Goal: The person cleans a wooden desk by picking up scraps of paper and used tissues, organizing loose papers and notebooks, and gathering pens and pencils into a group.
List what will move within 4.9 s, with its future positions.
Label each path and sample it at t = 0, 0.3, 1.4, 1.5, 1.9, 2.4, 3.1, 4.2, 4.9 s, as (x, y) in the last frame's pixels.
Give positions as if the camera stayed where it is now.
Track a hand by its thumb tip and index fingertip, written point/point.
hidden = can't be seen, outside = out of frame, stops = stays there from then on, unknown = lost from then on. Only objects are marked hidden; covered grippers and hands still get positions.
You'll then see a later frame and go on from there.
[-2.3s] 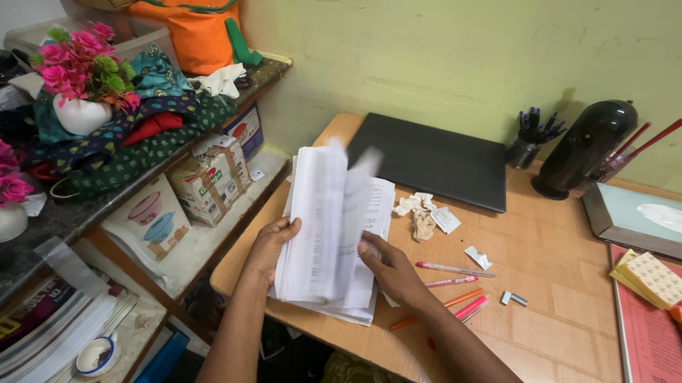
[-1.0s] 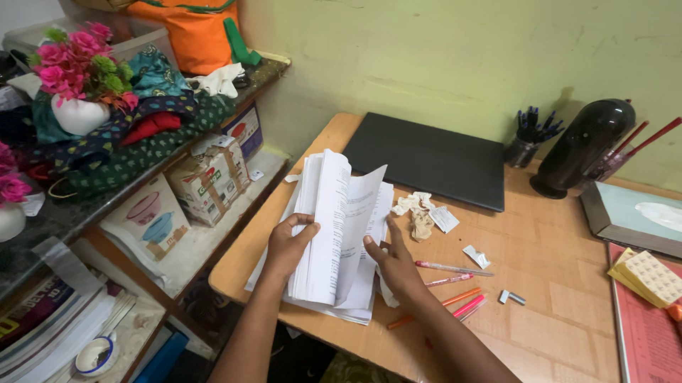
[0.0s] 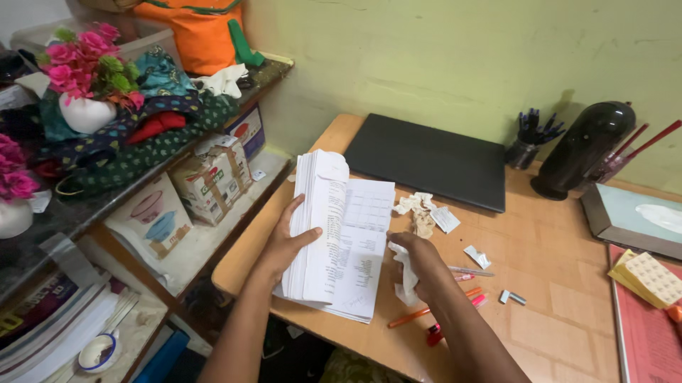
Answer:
stack of white printed papers: (334, 236) (333, 238) (335, 239) (335, 239) (333, 239) (336, 236) (331, 239) (325, 234) (316, 230)
crumpled white tissue: (405, 272) (400, 280) (404, 278) (407, 278) (386, 305) (386, 265) (381, 267) (376, 280) (357, 274)
left hand: (320, 233)/(304, 197) (320, 235)/(303, 199) (313, 233)/(302, 200) (315, 234)/(302, 199) (318, 228)/(329, 220) (327, 241)/(330, 218) (332, 238)/(331, 221) (319, 233)/(321, 216) (318, 226)/(320, 216)
right hand: (392, 235)/(388, 245) (384, 233)/(376, 243) (391, 239)/(389, 246) (402, 238)/(393, 241) (351, 264)/(350, 237) (390, 224)/(386, 210) (382, 225)/(376, 216) (369, 216)/(355, 235) (354, 236)/(351, 217)

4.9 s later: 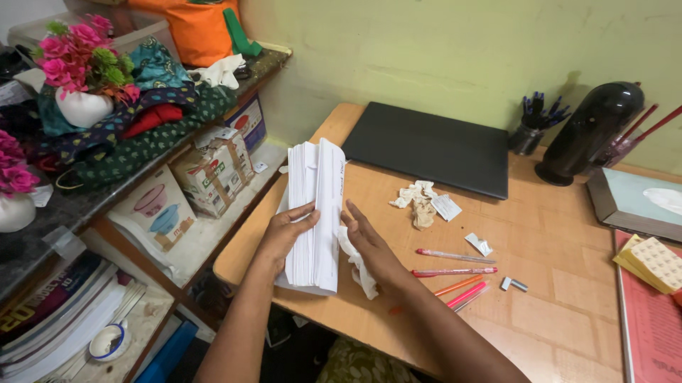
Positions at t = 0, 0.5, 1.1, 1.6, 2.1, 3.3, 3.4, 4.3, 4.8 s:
crumpled white tissue: (357, 262) (360, 279) (378, 264) (394, 268) (395, 220) (352, 243) (348, 244) (357, 233) (347, 244)
left hand: (318, 214)/(320, 205) (317, 212)/(321, 206) (316, 218)/(312, 197) (341, 232)/(322, 206) (349, 261)/(337, 236) (342, 264)/(338, 237) (343, 264)/(335, 239) (356, 244)/(359, 229) (357, 244)/(345, 221)
right hand: (353, 223)/(351, 205) (340, 238)/(332, 218) (377, 212)/(367, 215) (393, 209)/(394, 214) (385, 213)/(404, 181) (353, 252)/(350, 221) (348, 249)/(348, 235) (364, 232)/(363, 224) (361, 258)/(352, 232)

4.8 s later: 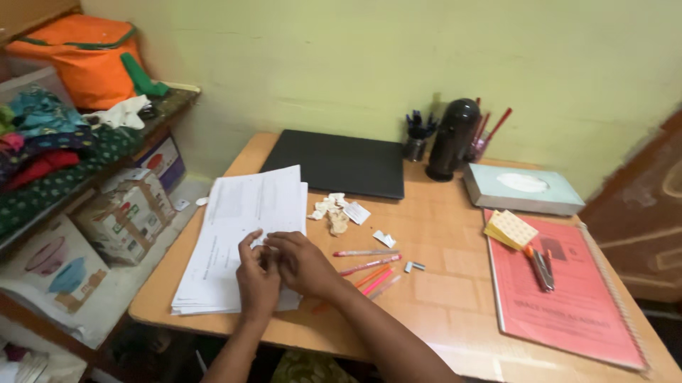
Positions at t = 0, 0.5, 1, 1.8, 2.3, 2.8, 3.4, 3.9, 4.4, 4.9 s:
crumpled white tissue: (266, 253) (331, 275) (351, 259) (377, 238) hidden hidden hidden hidden hidden hidden
grey and orange stapler: (540, 267) (540, 267) (540, 267) (540, 267) (540, 267) (539, 262) (279, 235) (277, 241) stops
left hand: (277, 251)/(263, 233) (283, 270)/(257, 248) (284, 282)/(266, 255) (285, 287)/(269, 260) (316, 274)/(292, 243) (308, 275)/(288, 240) (295, 265)/(248, 230) (292, 267)/(258, 230) (309, 279)/(297, 252) (462, 299)/(450, 261)
right hand: (281, 263)/(268, 241) (328, 275)/(324, 266) (368, 284)/(357, 262) (372, 249)/(373, 237) (469, 245)/(486, 234) (531, 264)/(546, 284) (289, 246)/(298, 238) (303, 261)/(312, 247) (503, 294)/(508, 295) (488, 270)/(536, 236)

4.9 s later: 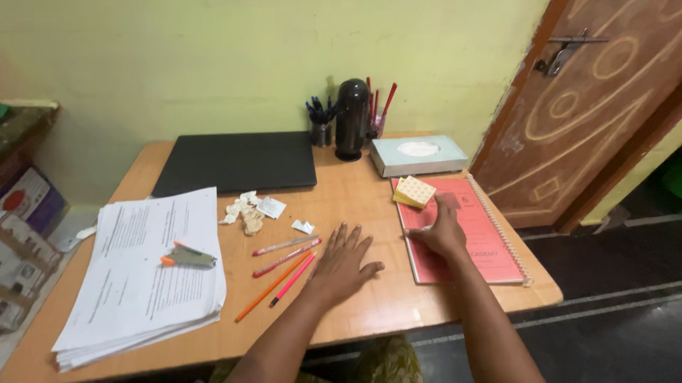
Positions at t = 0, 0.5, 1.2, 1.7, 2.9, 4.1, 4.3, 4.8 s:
crumpled white tissue: hidden hidden hidden hidden hidden (337, 254) (229, 269) outside
yellow patterned sticky note pad: (409, 195) (401, 191) (419, 137) (404, 151) stops
cream patterned sticky note pad: (417, 189) (408, 187) (350, 204) (339, 203) (395, 150) stops
red spiral-bound book: (460, 230) (460, 230) (460, 230) (460, 230) (451, 234) (228, 296) outside hidden
left hand: (383, 266)/(369, 235) (348, 235)/(343, 218) (361, 238)/(359, 230) (357, 242)/(353, 238) (364, 251)/(357, 234) (187, 362)/(173, 297) outside unknown
right hand: (405, 236)/(437, 196) (401, 207)/(414, 182) (410, 159)/(418, 148) (356, 230)/(338, 194) (475, 235)/(503, 227) (300, 235)/(297, 225) (175, 259)/(186, 250) outside

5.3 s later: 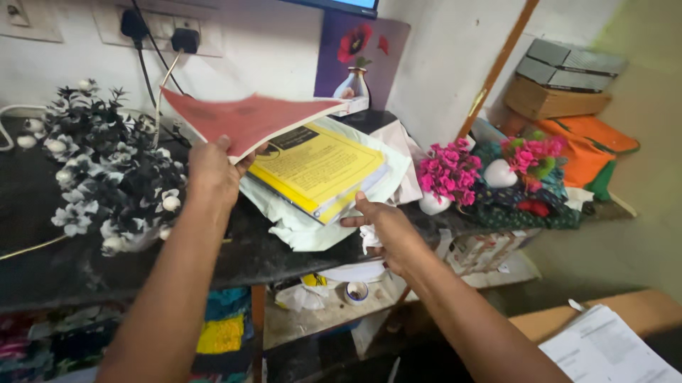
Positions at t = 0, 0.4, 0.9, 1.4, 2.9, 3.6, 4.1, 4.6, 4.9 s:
red spiral-bound book: (252, 119) (262, 146) stops
yellow booklet: (314, 165) (314, 165) (360, 163) (413, 193) outside hidden hidden hidden hidden
left hand: (225, 131)/(229, 122) (305, 214)/(265, 180) (305, 182)/(304, 174) (320, 231)/(286, 177) outside outside outside outside outside
right hand: (359, 195)/(349, 209) (361, 190)/(359, 204) (329, 197)/(334, 186) (453, 234)/(440, 208) outside unknown

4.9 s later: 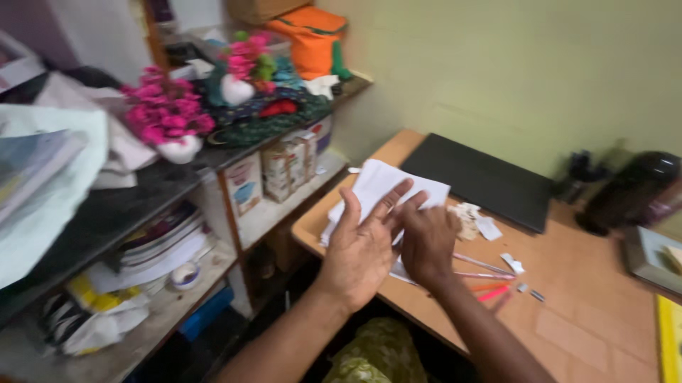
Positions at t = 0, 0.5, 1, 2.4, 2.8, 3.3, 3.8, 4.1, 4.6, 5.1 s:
crumpled white tissue: hidden (209, 247) (120, 237) (410, 341) outside hidden hidden hidden hidden hidden
blue notebook with yellow tulips: outside outside outside (359, 224) (449, 267) (529, 318) (572, 357) (576, 328) outside outside
left hand: (346, 192)/(419, 192) (60, 242)/(23, 181) (14, 273)/(19, 223) (316, 240)/(291, 214) (401, 261)/(403, 252) (450, 303)/(451, 278) (493, 336)/(502, 304) (514, 292)/(522, 274) outside outside
right hand: (402, 220)/(399, 210) (168, 217)/(168, 207) (56, 194)/(79, 224) (410, 294)/(404, 288) (535, 337)/(507, 327) (439, 379)/(445, 327) (512, 294)/(537, 248) outside/(568, 344) outside outside

